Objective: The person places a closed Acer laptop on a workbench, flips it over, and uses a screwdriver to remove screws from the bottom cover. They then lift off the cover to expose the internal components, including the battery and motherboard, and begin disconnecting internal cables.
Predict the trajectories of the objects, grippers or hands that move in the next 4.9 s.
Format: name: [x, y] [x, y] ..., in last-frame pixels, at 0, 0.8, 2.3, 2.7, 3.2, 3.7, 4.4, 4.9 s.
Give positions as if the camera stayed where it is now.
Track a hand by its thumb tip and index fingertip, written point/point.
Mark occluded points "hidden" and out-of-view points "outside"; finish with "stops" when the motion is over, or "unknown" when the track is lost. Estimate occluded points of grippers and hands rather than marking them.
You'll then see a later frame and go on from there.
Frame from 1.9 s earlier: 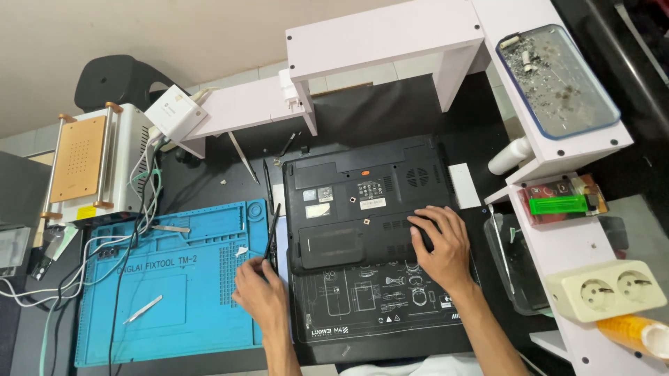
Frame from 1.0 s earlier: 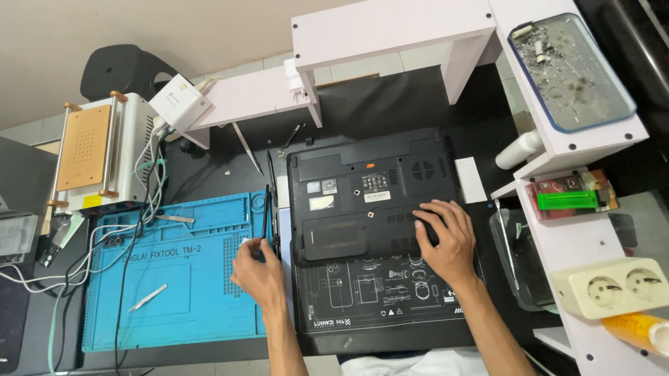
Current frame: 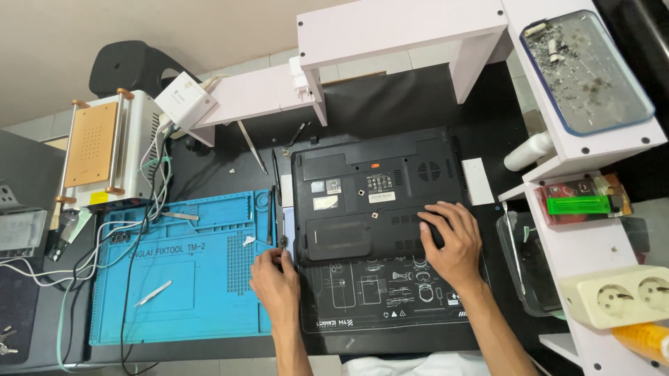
black-handled screwdriver: [282, 251] [342, 227] [359, 209] hidden hidden hidden hidden hidden
left hand: [286, 253]/[282, 253] [328, 246]/[331, 233] [336, 223]/[344, 216] [361, 211]/[363, 203] [361, 220]/[369, 197] [362, 203]/[368, 187] [369, 202]/[372, 191] [361, 208]/[365, 193]
right hand: [424, 224]/[423, 214] [380, 228]/[381, 212] [373, 244]/[383, 209] [374, 243]/[386, 209] [373, 242]/[388, 204] [376, 253]/[384, 208] [377, 252]/[384, 201] [376, 252]/[380, 187]

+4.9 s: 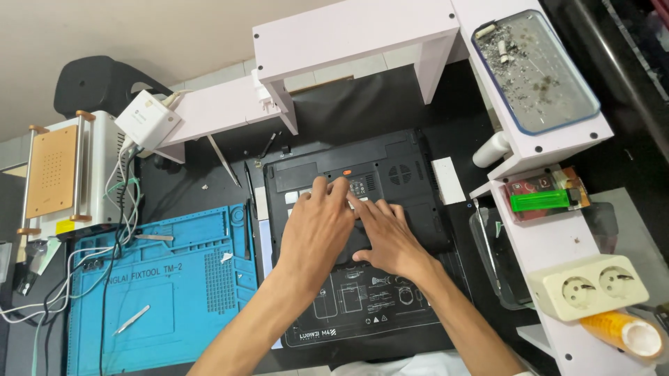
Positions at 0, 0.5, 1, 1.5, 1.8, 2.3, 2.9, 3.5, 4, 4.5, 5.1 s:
black-handled screwdriver: hidden hidden hidden hidden hidden [333, 215] [335, 220] [361, 226] [356, 217] [355, 228] [359, 213]
left hand: [332, 222]/[334, 207] [331, 221]/[334, 204] [325, 227]/[329, 208] [323, 230]/[331, 209] [316, 235]/[329, 208] [323, 220]/[317, 208] [326, 222]/[315, 216] [352, 230]/[343, 227] [342, 224]/[336, 221] [339, 238]/[335, 233] [341, 218]/[343, 206]
right hand: [355, 263]/[353, 197] [357, 262]/[352, 204] [355, 265]/[348, 191] [356, 241]/[350, 208] [358, 236]/[349, 205] [355, 231]/[348, 209] [363, 230]/[360, 220] [391, 234]/[390, 213] [414, 220]/[415, 200] [408, 225]/[411, 195] [410, 225]/[414, 193]

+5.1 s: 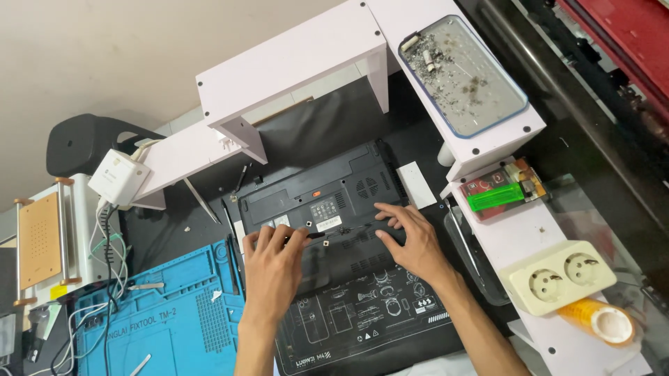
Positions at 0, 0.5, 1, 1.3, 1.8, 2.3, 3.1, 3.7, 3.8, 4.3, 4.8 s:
black-handled screwdriver: [322, 234] [345, 222] hidden hidden hidden hidden hidden hidden hidden hidden hidden
left hand: [304, 242]/[305, 230] [328, 236]/[334, 225] [352, 234]/[358, 222] [354, 232]/[362, 218] [363, 232]/[367, 222] [358, 218]/[357, 214] [362, 220]/[367, 207] [361, 218]/[363, 209] [353, 228]/[359, 210] [354, 224]/[358, 209] [352, 226]/[356, 214]
right hand: [380, 234]/[378, 203] [379, 234]/[376, 203] [379, 234]/[377, 204] [380, 235]/[377, 204] [380, 248]/[385, 207] [379, 248]/[390, 204] [380, 246]/[389, 215] stops

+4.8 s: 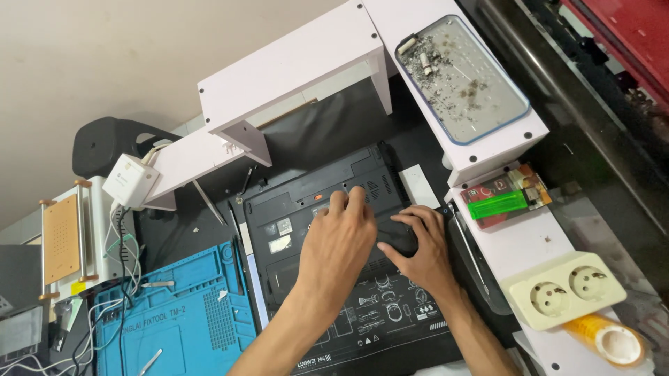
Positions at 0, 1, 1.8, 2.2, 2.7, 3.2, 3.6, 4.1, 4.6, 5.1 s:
black-handled screwdriver: hidden [355, 223] [334, 260] [338, 265] [311, 263] [295, 258] [292, 255] [291, 257] [214, 296] [213, 290]
left hand: [351, 232]/[355, 221] [340, 232]/[339, 219] [318, 265]/[314, 262] [327, 271]/[324, 266] [295, 277]/[292, 275] [284, 278]/[280, 274] [283, 275]/[278, 272] [280, 276]/[277, 273] [200, 305]/[196, 299] [191, 304]/[199, 292]
right hand: [382, 247]/[394, 218] [383, 247]/[395, 222] [384, 250]/[385, 245] [377, 258]/[373, 253] [369, 263]/[373, 223] [337, 277]/[334, 247] [318, 270]/[313, 234] [314, 268]/[315, 224] stops

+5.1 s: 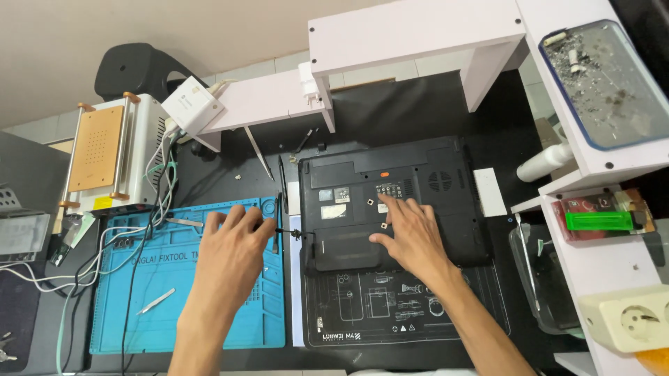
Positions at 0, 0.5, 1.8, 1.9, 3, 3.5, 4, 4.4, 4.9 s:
black-handled screwdriver: [281, 231] [305, 220] [305, 222] [302, 219] [273, 239] [287, 263] [300, 265] [326, 261] [286, 262]
left hand: [257, 239]/[267, 229] [287, 218]/[292, 213] [292, 222]/[293, 210] [288, 223]/[287, 214] [263, 242]/[252, 243] [273, 269]/[269, 271] [286, 275]/[284, 274] [319, 266]/[316, 266] [284, 278]/[280, 278]
right hand: [372, 240]/[383, 194] [387, 263]/[377, 190] [390, 265]/[374, 193] [389, 266]/[373, 192] [337, 254]/[333, 225] [342, 240]/[340, 236] [351, 232]/[344, 228] [355, 249]/[344, 240] [424, 271]/[421, 195]

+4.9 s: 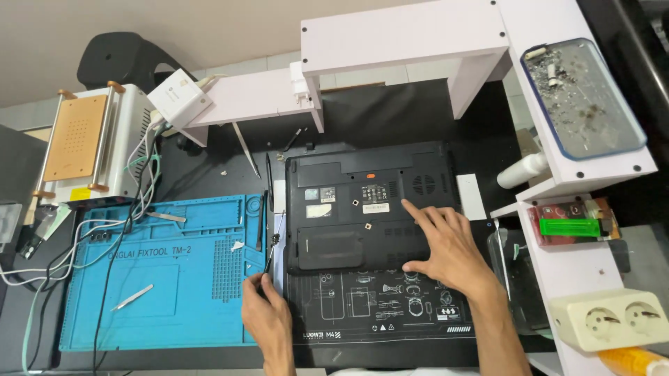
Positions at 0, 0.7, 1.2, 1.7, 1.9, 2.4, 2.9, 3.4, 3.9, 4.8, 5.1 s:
left hand: [266, 277]/[262, 277] [279, 269]/[267, 267] [355, 233]/[353, 222] [355, 229]/[354, 218] [358, 231]/[356, 218] [357, 229]/[355, 216] [358, 231]/[355, 216] [362, 229]/[354, 217] [370, 231]/[357, 225] [338, 293]/[352, 270] [338, 283]/[344, 266]
right hand: [406, 273]/[406, 198] [370, 274]/[366, 195] [371, 271]/[365, 192] [378, 261]/[362, 193] [374, 257]/[361, 191] [377, 261]/[359, 190] [377, 259]/[357, 189] [377, 244]/[354, 192] [384, 253]/[358, 201] [438, 263]/[434, 257] [436, 254]/[436, 252]

